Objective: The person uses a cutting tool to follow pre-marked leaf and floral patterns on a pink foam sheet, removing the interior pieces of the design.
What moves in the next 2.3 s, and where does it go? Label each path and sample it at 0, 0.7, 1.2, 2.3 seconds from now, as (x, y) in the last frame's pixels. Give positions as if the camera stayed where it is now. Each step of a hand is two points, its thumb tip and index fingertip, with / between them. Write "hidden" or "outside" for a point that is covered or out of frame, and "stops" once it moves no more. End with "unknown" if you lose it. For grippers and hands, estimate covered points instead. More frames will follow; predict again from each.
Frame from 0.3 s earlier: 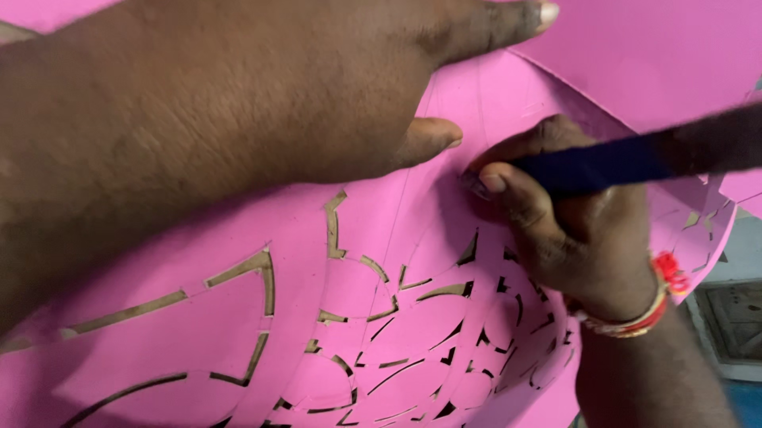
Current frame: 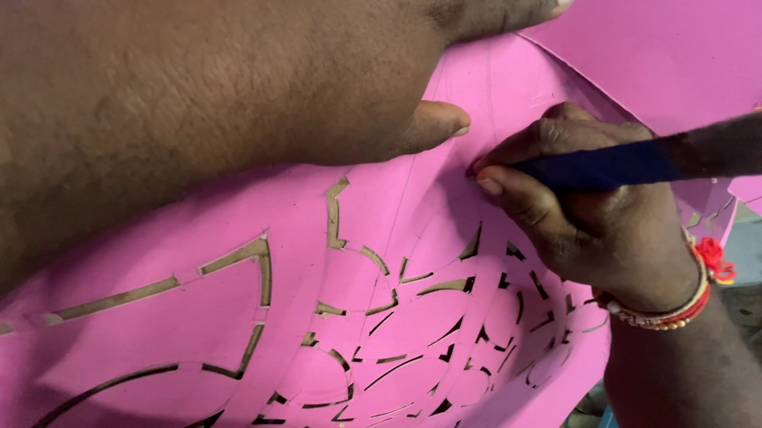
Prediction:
cutting knife with blue-taped handle: (619, 164) (643, 187) (629, 185) (647, 172)
right hand: (474, 176)/(498, 169) (500, 186)/(502, 184) (491, 174)/(495, 167) (533, 166)/(531, 174)

